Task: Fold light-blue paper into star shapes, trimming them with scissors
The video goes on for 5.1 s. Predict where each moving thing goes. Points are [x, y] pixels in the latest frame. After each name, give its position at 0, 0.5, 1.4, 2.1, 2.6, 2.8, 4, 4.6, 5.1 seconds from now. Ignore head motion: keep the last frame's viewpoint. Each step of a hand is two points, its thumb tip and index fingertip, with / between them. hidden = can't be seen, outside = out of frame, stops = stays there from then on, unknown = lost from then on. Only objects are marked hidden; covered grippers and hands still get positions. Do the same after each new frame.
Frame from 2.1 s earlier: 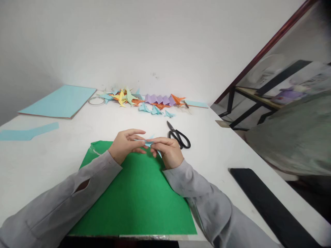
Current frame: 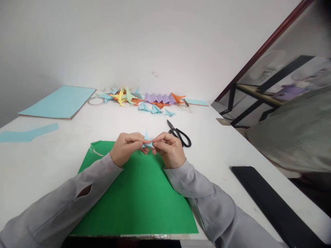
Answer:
left hand: [150, 143]/[153, 144] [153, 147]/[140, 141] [153, 143]/[145, 152] [150, 149]/[148, 156] [151, 152]/[148, 158] [152, 153]/[148, 159] [151, 151]/[148, 158] [150, 150]/[146, 157] [150, 144]/[145, 139]
right hand: [152, 143]/[155, 143] [145, 145]/[151, 142] [147, 144]/[149, 147] [146, 146]/[149, 153] [146, 147]/[148, 154] [145, 148]/[150, 154] [145, 146]/[150, 153] [146, 148]/[150, 153] [149, 139]/[151, 145]

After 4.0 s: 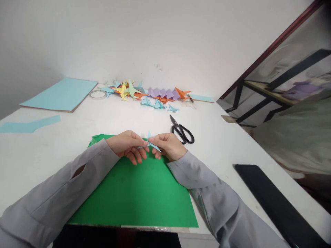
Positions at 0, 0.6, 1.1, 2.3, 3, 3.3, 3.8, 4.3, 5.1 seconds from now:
light-blue folded paper star: [149, 143] [150, 141] [152, 134] [154, 137] stops
left hand: [153, 145]/[149, 152] [152, 143]/[148, 151] [151, 138]/[147, 133] [149, 131]/[147, 132] [146, 131]/[147, 133] [149, 129]/[147, 136] [147, 132]/[147, 135] [147, 132]/[147, 135] [150, 132]/[149, 136]
right hand: [147, 139]/[151, 147] [147, 141]/[151, 147] [151, 133]/[153, 139] [148, 139]/[155, 144] [149, 138]/[157, 142] [149, 138]/[156, 142] [149, 139]/[153, 142] [148, 139]/[156, 143] [148, 141]/[153, 142]

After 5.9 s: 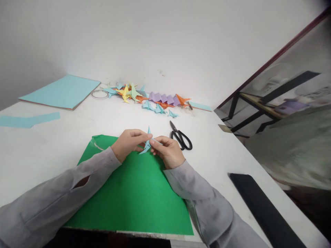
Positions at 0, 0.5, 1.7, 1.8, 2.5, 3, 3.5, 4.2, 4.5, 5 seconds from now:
left hand: [153, 138]/[149, 141] [155, 144]/[152, 146] [154, 148]/[149, 145] [155, 148]/[149, 145] [151, 146]/[145, 146] [153, 144]/[147, 145] [149, 143]/[146, 145] [149, 143]/[145, 147] [148, 143]/[145, 146] [151, 146]/[147, 148]
right hand: [149, 141]/[150, 143] [155, 136]/[153, 135] [160, 143]/[159, 141] [160, 143]/[159, 140] [158, 142]/[156, 139] [155, 139]/[154, 138] [154, 138]/[153, 138] [154, 136]/[153, 138] [150, 138]/[150, 140] [149, 139]/[151, 141]

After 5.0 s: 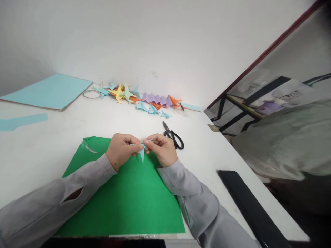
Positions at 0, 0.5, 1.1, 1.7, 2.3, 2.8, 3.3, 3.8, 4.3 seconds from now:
right hand: [143, 141]/[146, 143] [143, 141]/[147, 145] [140, 142]/[143, 144] [143, 139]/[148, 148] [144, 139]/[148, 149] [143, 140]/[150, 152] [155, 131]/[150, 146] [157, 129]/[153, 147] [141, 141]/[147, 150]

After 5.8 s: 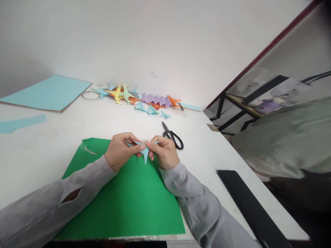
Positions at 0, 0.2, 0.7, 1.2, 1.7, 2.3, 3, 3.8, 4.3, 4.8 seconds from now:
light-blue folded paper star: [145, 149] [146, 146] [146, 147] [147, 146] [147, 156] [140, 139] [138, 142] [141, 142] [142, 141] [143, 139]
left hand: [150, 149]/[140, 144] [148, 147]/[141, 137] [151, 147]/[143, 141] [149, 147]/[144, 138] [148, 154]/[147, 145] [141, 140]/[137, 135] [145, 142]/[142, 138] [145, 146]/[139, 142] [145, 146]/[138, 140] [147, 142]/[143, 149]
right hand: [145, 141]/[150, 149] [146, 140]/[150, 147] [146, 141]/[149, 147] [146, 139]/[150, 146] [143, 144]/[150, 150] [141, 144]/[143, 144] [142, 144]/[143, 146] [145, 141]/[147, 146] stops

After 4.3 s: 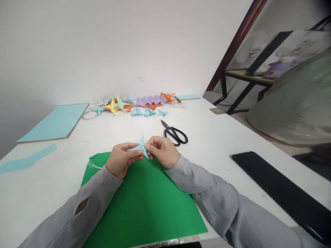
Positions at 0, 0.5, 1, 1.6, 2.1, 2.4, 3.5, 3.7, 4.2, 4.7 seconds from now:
left hand: [145, 151]/[138, 146] [146, 146]/[144, 154] [145, 147]/[144, 156] [143, 143]/[143, 150] [136, 137]/[143, 148] [144, 145]/[142, 153] [142, 145]/[141, 144] [139, 142]/[137, 146] [143, 149]/[141, 145] [143, 148]/[141, 146]
right hand: [142, 146]/[148, 150] [143, 145]/[149, 149] [142, 143]/[149, 156] [144, 141]/[150, 153] [146, 139]/[151, 152] [143, 142]/[149, 155] [140, 152]/[139, 155] [147, 141]/[149, 146] [140, 149]/[146, 147] [142, 149]/[146, 146]

